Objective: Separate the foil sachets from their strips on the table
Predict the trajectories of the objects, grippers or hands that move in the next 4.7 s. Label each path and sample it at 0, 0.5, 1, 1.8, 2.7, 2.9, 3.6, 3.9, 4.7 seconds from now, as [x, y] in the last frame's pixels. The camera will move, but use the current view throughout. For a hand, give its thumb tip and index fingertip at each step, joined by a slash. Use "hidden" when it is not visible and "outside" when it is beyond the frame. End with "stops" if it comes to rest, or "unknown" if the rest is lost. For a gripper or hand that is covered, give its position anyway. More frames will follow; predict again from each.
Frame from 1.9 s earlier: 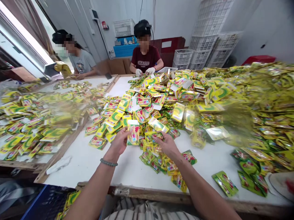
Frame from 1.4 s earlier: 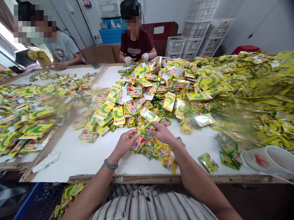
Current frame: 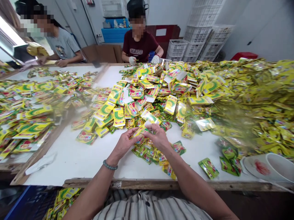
yellow printed card packet: [151, 118] [151, 118] [151, 118] [151, 118] [153, 119] [150, 119] [142, 136] [144, 139] [142, 139]
small green foil sachets: hidden hidden hidden [143, 134] [167, 121] [158, 125] [156, 124] [154, 128] [149, 130]
left hand: [142, 136]/[142, 129] [141, 139]/[140, 133] [102, 112]/[101, 113] [142, 130]/[141, 133] [154, 114]/[147, 113] [152, 112]/[143, 113] [145, 132]/[143, 130] [147, 134]/[145, 133] [145, 132]/[144, 130]
right hand: [141, 132]/[142, 130] [141, 132]/[141, 130] [165, 127]/[168, 120] [142, 137]/[144, 132] [162, 120]/[163, 118] [153, 128]/[153, 124] [153, 125]/[154, 121] [149, 131]/[151, 128] [150, 130]/[150, 130]

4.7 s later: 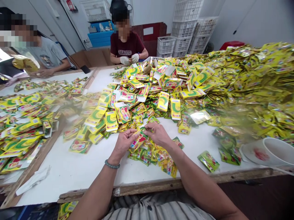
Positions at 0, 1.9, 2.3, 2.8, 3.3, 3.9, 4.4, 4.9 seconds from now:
yellow printed card packet: [111, 121] [111, 121] [111, 121] [111, 121] [112, 120] [122, 127] [133, 135] [148, 147]
small green foil sachets: hidden hidden [141, 129] [144, 129] [145, 129] [143, 129] [147, 124] [143, 128]
left hand: [139, 133]/[139, 131] [144, 130]/[137, 128] [142, 131]/[136, 129] [126, 124]/[120, 120] [118, 127]/[115, 119] [108, 122]/[114, 118] [132, 136]/[134, 133] [142, 147]/[139, 137]

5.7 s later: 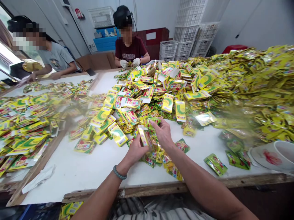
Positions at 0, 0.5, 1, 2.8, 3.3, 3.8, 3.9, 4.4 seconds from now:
yellow printed card packet: [145, 137] [141, 141] [140, 143] hidden hidden hidden hidden hidden
small green foil sachets: [154, 122] [152, 127] [147, 131] hidden hidden hidden hidden hidden
small yellow foil sachets: hidden hidden hidden hidden hidden [148, 137] [147, 136] [141, 135]
left hand: [153, 146]/[148, 132] [142, 139]/[144, 134] [145, 140]/[145, 136] [112, 134]/[109, 140] [138, 143]/[132, 138] [136, 149]/[129, 149] [136, 149]/[131, 149] [142, 134]/[139, 134]
right hand: [151, 120]/[152, 120] [150, 127]/[149, 126] [146, 129]/[145, 127] [138, 143]/[142, 134] [145, 143]/[147, 135] [148, 135]/[148, 129] [147, 135]/[147, 130] [141, 131]/[147, 132]

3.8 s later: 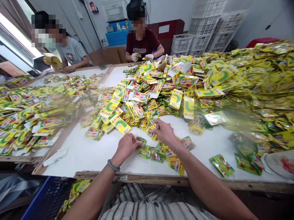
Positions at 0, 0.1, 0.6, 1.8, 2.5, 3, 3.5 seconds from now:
yellow printed card packet: [121, 125] [121, 125] [121, 125] [116, 130] [143, 135] [141, 132] [139, 134]
small yellow foil sachets: [152, 131] [152, 130] [146, 129] [149, 126] [151, 124] [148, 122] [147, 124]
left hand: [140, 142]/[133, 141] [140, 142]/[135, 141] [146, 127]/[143, 127] [116, 135]/[115, 125] [144, 132]/[144, 129] [144, 132]/[141, 127] [143, 132]/[141, 128]
right hand: [152, 129]/[153, 124] [152, 129]/[152, 124] [146, 125]/[152, 126] [147, 127]/[152, 131] [149, 126]/[154, 130] [148, 122]/[148, 122] [147, 125]/[147, 126]

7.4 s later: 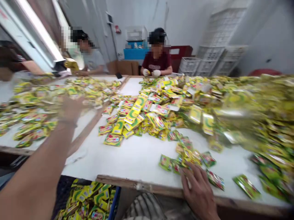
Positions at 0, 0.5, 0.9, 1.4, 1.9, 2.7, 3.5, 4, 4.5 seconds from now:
small green foil sachet: hidden [176, 136] [175, 138] [174, 138] [169, 140] [168, 142] [175, 136] [185, 129] hidden
small yellow foil sachet: hidden hidden [157, 132] [165, 138] [161, 137] hidden hidden hidden hidden
yellow printed card packet: hidden hidden hidden [161, 125] [161, 125] [161, 125] [162, 123] [163, 135] [165, 145]
right hand: [183, 176]/[180, 170] [183, 142]/[180, 141] [175, 138]/[174, 138] [174, 134]/[172, 135] [169, 138]/[169, 141] [169, 140]/[173, 142] [173, 136]/[171, 135] [180, 129]/[179, 128] unknown

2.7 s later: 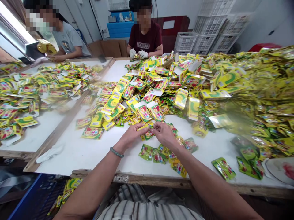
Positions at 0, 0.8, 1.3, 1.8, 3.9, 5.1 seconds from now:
small green foil sachet: [148, 131] [158, 124] [166, 116] hidden hidden hidden
yellow printed card packet: [144, 112] [145, 111] [145, 124] [145, 135] hidden hidden
yellow printed card packet: [156, 111] [156, 111] [156, 111] [156, 111] [156, 112] [144, 136]
left hand: [149, 127]/[149, 128] [146, 113]/[137, 115] [146, 123]/[142, 121] [148, 129]/[144, 128] [113, 108]/[111, 109] [149, 132]/[145, 127]
right hand: [150, 129]/[155, 131] [155, 124]/[154, 123] [161, 116]/[161, 115] unknown

